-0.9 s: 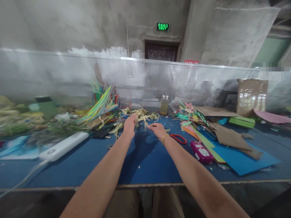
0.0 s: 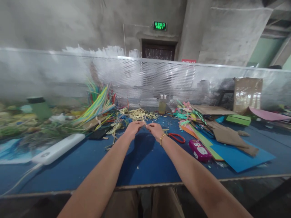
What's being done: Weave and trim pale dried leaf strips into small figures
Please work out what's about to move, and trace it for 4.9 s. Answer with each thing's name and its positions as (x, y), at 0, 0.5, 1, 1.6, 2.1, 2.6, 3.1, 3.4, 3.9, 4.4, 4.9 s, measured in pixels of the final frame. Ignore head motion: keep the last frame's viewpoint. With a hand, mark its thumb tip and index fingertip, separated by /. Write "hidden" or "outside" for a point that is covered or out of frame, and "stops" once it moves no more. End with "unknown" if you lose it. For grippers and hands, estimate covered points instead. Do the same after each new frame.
small woven pale leaf figure: (145, 123) (144, 122) (143, 120) (146, 121) (152, 115) (156, 109) (151, 116) stops
tangle of blue strips: hidden hidden hidden hidden hidden hidden hidden hidden (114, 121) (114, 121) (125, 119)
left hand: (146, 123)/(144, 125) (145, 123)/(145, 124) (147, 124)/(148, 121) (144, 120)/(145, 120) (140, 119)/(142, 120) (139, 118)/(140, 120) (138, 119)/(141, 119) (142, 122)/(144, 124) (135, 126)/(134, 123) (137, 123)/(139, 120) (126, 122)/(126, 114)
right hand: (146, 126)/(145, 128) (146, 123)/(145, 128) (145, 122)/(144, 125) (147, 123)/(147, 125) (153, 119)/(153, 122) (160, 111)/(160, 112) (157, 120)/(159, 121) (144, 132)/(145, 133) (140, 137)/(142, 138) stops

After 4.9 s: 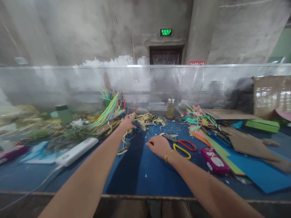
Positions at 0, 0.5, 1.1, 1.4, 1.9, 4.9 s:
tangle of blue strips: (134, 124) (130, 111) hidden hidden hidden (126, 120)
left hand: (135, 127)/(135, 119) (128, 103)/(128, 101) (129, 113)/(130, 109) (142, 130)/(143, 125) (138, 115)/(134, 116) (141, 107)/(141, 104)
right hand: (147, 143)/(149, 145) (147, 143)/(148, 145) (146, 145)/(147, 147) (145, 147)/(146, 148) (144, 149)/(145, 149) (143, 147)/(143, 148)

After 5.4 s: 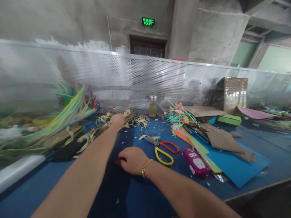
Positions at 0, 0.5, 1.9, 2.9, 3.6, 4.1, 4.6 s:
bunch of pale dried leaves: (125, 117) (99, 90) (128, 121) hidden (149, 116) (125, 128) (131, 126)
left hand: (126, 119)/(123, 118) (97, 84)/(103, 88) (132, 132)/(132, 126) (146, 149)/(143, 147) (140, 136)/(141, 134) (125, 126)/(126, 129) (128, 131)/(123, 130)
right hand: (118, 162)/(120, 163) (124, 149)/(124, 151) (135, 134)/(137, 134) unknown

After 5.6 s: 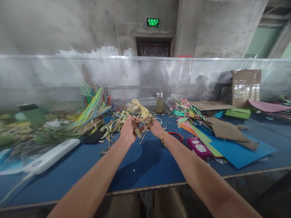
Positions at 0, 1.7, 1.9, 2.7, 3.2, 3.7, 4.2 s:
bunch of pale dried leaves: (139, 115) (136, 117) (139, 114) (133, 118) (126, 116) (130, 116) (129, 121)
left hand: (132, 115)/(134, 120) (137, 116)/(136, 118) (135, 115)/(132, 119) (133, 114)/(131, 116) (125, 112)/(123, 114) (136, 116)/(136, 116) (126, 113)/(128, 120)

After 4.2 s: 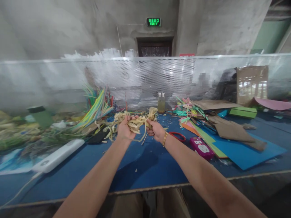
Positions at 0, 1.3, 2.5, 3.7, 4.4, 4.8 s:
bunch of pale dried leaves: (131, 122) (128, 120) hidden (120, 121) (102, 124) (95, 128)
wide pale dried leaf strip: (151, 115) hidden (146, 128) hidden (151, 124) (152, 121)
right hand: (146, 119)/(147, 125) (145, 123)/(143, 119) (145, 133)/(148, 132) (134, 132)/(132, 129) (153, 131)/(153, 132) (150, 126)/(151, 127)

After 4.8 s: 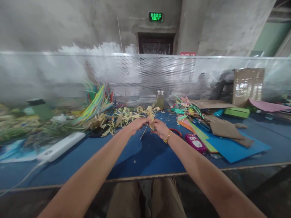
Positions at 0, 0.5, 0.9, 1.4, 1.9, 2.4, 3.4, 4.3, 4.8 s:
wide pale dried leaf strip: (151, 117) (148, 116) (143, 124) (141, 121) (150, 116) (148, 114) (147, 116) (150, 120) (143, 118)
left hand: (150, 120)/(149, 119) (142, 115)/(143, 113) (146, 118)/(144, 118) (137, 112)/(136, 114) (126, 110)/(123, 108) (146, 118)/(144, 118) (145, 116)/(144, 118) (147, 127)/(145, 125) (138, 120)/(133, 120)
right hand: (149, 122)/(149, 122) (150, 118)/(147, 119) (144, 123)/(144, 123) (146, 120)/(146, 123) (152, 116)/(153, 117) (147, 121)/(150, 120) (147, 118)/(148, 119) (158, 112)/(161, 112) (158, 117)/(157, 112)

